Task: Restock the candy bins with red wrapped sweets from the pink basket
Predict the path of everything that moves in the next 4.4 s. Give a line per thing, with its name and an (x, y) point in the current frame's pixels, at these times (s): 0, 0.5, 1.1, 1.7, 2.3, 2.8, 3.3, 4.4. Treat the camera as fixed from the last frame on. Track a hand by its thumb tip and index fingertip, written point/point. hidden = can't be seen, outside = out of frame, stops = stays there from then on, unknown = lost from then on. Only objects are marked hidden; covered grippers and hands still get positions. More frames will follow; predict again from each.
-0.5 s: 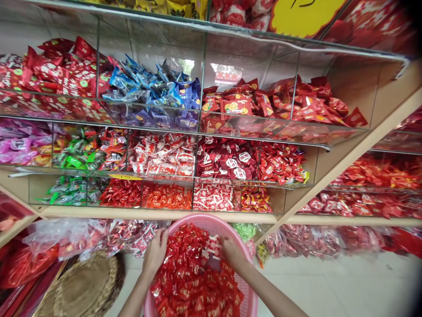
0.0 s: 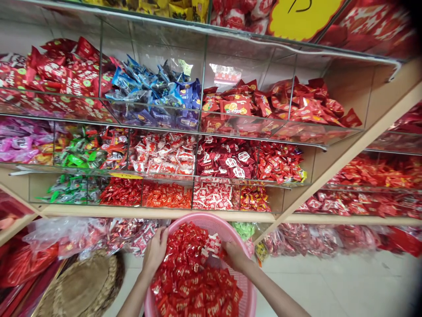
right hand: (228, 257)/(223, 255) outside (213, 289)/(211, 291) (218, 247)/(213, 235) (217, 238)/(216, 235) (219, 253)/(218, 254) (210, 234)/(213, 235) (218, 250)/(215, 246)

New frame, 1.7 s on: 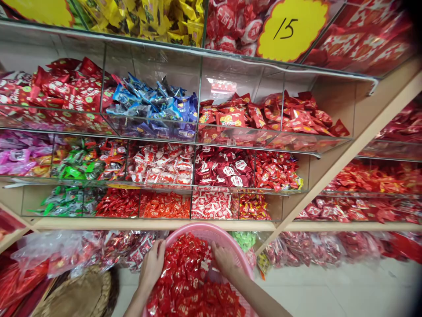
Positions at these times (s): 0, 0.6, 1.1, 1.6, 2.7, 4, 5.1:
right hand: (219, 259)/(213, 246) (217, 250)/(216, 247) (220, 266)/(219, 268) (210, 245)/(213, 247) (219, 263)/(215, 259) (211, 265)/(210, 270) (212, 256)/(213, 260)

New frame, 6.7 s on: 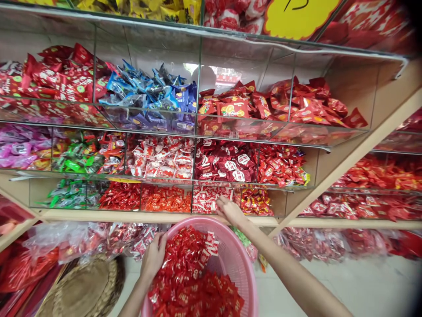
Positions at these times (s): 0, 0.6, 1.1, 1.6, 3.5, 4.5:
handful of red-and-white sweets: (216, 206) (208, 257) hidden hidden hidden hidden
right hand: (218, 210)/(217, 209) (218, 265)/(213, 264) unknown

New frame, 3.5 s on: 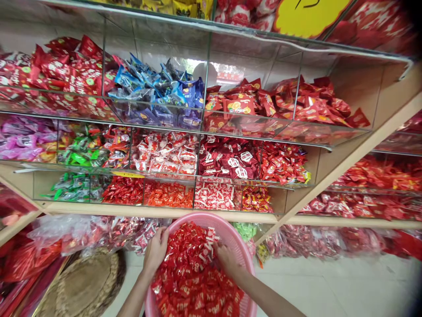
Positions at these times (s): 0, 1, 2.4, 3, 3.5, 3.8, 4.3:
pink plastic basket of sweets: (200, 272) (201, 270) (202, 262) (201, 262) (201, 266) (201, 268) (200, 270)
handful of red-and-white sweets: hidden hidden hidden hidden hidden (213, 214) (218, 245)
right hand: (222, 257)/(215, 246) (219, 247)/(215, 246) (211, 193)/(212, 189) (208, 194)/(209, 192) unknown

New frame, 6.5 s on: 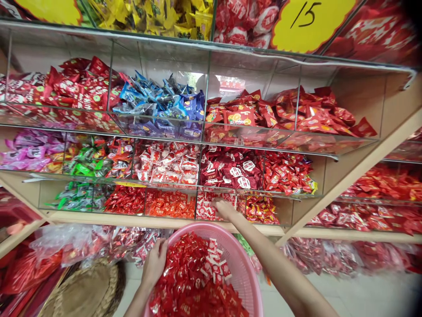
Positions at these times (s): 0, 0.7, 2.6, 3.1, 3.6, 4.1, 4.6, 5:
handful of red-and-white sweets: hidden (209, 208) (217, 259) hidden hidden hidden hidden hidden
right hand: (218, 211)/(213, 208) (215, 218)/(212, 213) (234, 277)/(225, 271) (226, 264)/(217, 243) (216, 249)/(216, 234) (206, 215)/(201, 213) (211, 203)/(215, 200) (208, 208)/(207, 203)

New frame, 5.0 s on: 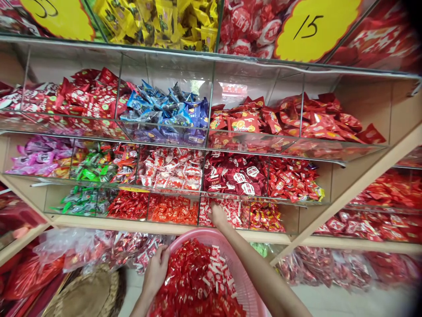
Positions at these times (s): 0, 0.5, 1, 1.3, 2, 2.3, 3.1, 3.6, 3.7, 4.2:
pink plastic basket of sweets: (206, 285) (207, 284) (207, 286) (206, 287) (205, 292) stops
handful of red-and-white sweets: hidden (215, 214) (209, 212) (206, 211) (209, 209) (220, 230) (221, 262) hidden hidden hidden
right hand: (212, 214)/(210, 209) (214, 217)/(214, 211) (206, 216)/(205, 208) (204, 217)/(203, 209) (203, 211)/(207, 210) (215, 236)/(219, 239) (228, 265)/(222, 265) unknown

